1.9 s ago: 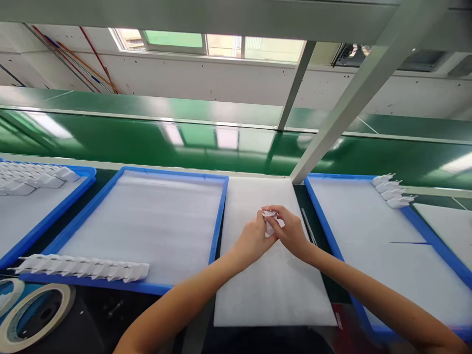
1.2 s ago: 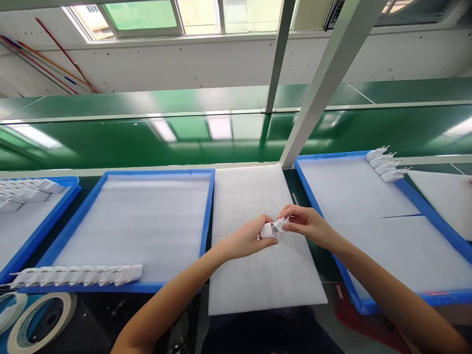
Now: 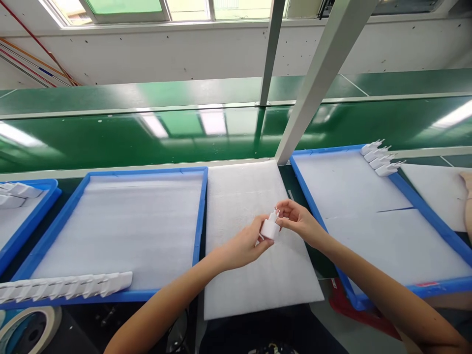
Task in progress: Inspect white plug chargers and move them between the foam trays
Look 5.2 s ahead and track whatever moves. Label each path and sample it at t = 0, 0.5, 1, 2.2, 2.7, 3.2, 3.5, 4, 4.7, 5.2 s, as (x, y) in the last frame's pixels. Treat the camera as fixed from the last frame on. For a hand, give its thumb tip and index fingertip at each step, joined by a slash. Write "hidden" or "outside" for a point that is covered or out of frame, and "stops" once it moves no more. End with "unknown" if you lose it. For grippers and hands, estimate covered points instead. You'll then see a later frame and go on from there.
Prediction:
white plug charger: (271, 228) (268, 228) (270, 229) (183, 233) (141, 292) (135, 287) stops
right hand: (275, 220)/(275, 210) (277, 242)/(274, 226) (272, 239)/(272, 227) (173, 262)/(178, 242) (142, 308)/(136, 293) (236, 228)/(234, 227) (261, 227)/(255, 225) (259, 229)/(252, 229) (259, 229)/(253, 230) (257, 229)/(256, 231)

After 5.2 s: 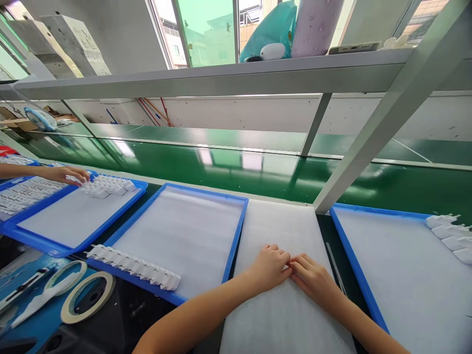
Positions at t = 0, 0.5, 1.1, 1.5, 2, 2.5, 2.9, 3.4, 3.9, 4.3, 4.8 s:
white plug charger: hidden hidden outside outside outside outside outside outside (379, 198) (362, 194) (380, 287)
left hand: (291, 268)/(286, 267) (287, 265)/(285, 266) (286, 260)/(285, 265) (285, 260)/(285, 265) (286, 260)/(285, 265) (285, 261)/(286, 265) (286, 260)/(285, 266) (286, 260)/(285, 266) (286, 264)/(290, 263) (286, 266)/(288, 266) (300, 327)/(308, 298)
right hand: (292, 269)/(290, 272) (293, 269)/(290, 271) (292, 264)/(290, 268) (293, 264)/(290, 268) (293, 264)/(290, 268) (293, 264)/(289, 267) (293, 263)/(290, 267) (294, 264)/(290, 268) (374, 199)/(379, 194) (357, 195)/(360, 197) (351, 287)/(355, 258)

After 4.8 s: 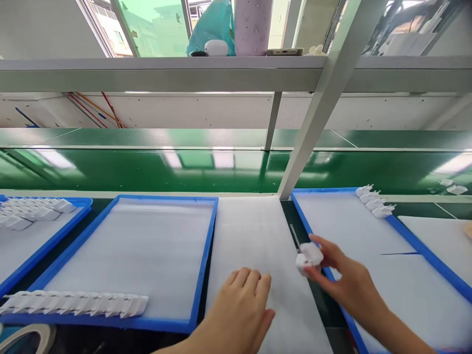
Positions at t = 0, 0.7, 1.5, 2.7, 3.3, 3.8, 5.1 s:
white plug charger: (309, 258) outside outside (263, 333) (261, 319) (273, 302) (299, 314)
left hand: (268, 311)/(274, 282) outside outside outside/(276, 339) (283, 353)/(272, 341) (283, 340)/(278, 307) (292, 340)/(295, 305)
right hand: (305, 261)/(307, 236) (285, 320)/(282, 327) outside (284, 346)/(272, 336) (281, 338)/(282, 349) (285, 299)/(282, 287) (328, 310)/(302, 310)

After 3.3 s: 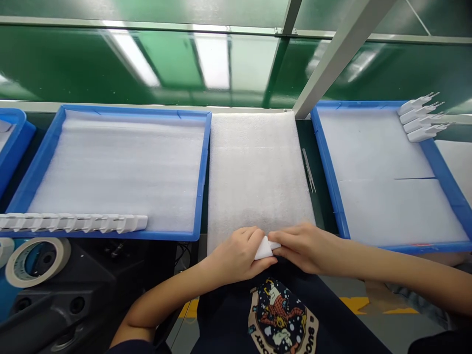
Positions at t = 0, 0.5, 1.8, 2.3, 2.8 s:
white plug charger: (265, 249) (280, 237) (308, 239) (307, 244) (315, 248)
left hand: (277, 259)/(266, 249) (279, 252)/(278, 229) (291, 255)/(304, 231) (305, 259)/(297, 240) (296, 260)/(308, 245)
right hand: (277, 248)/(276, 255) (288, 223)/(285, 212) (349, 237)/(312, 235) (346, 253)/(304, 234) (347, 238)/(314, 242)

